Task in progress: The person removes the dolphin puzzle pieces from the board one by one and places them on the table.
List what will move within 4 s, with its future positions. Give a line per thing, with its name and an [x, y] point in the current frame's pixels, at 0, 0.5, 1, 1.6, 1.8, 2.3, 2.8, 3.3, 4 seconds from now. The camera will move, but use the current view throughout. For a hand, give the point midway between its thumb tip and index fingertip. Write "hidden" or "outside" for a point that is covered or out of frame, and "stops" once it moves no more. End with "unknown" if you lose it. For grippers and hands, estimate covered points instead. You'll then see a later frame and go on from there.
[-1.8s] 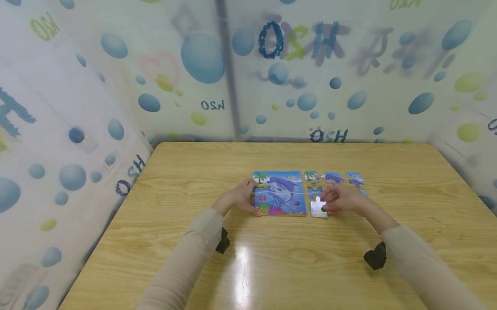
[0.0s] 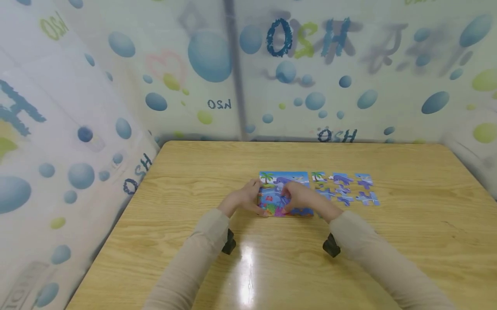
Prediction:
edge puzzle piece with purple coral: [282, 209] [282, 209] [287, 202] [306, 200] [324, 200] [350, 210] stops
right hand: [278, 204] [278, 205] [280, 202] [303, 195] [321, 194] [350, 203] [351, 206] [328, 196] [293, 203]

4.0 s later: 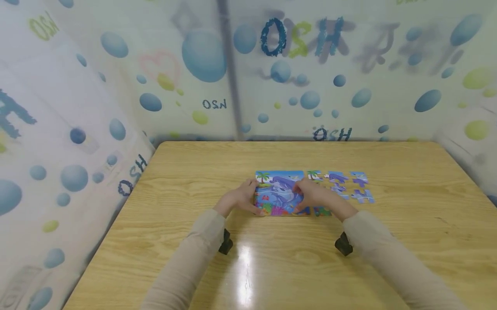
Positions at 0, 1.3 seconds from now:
right hand: [289, 202] [306, 196]

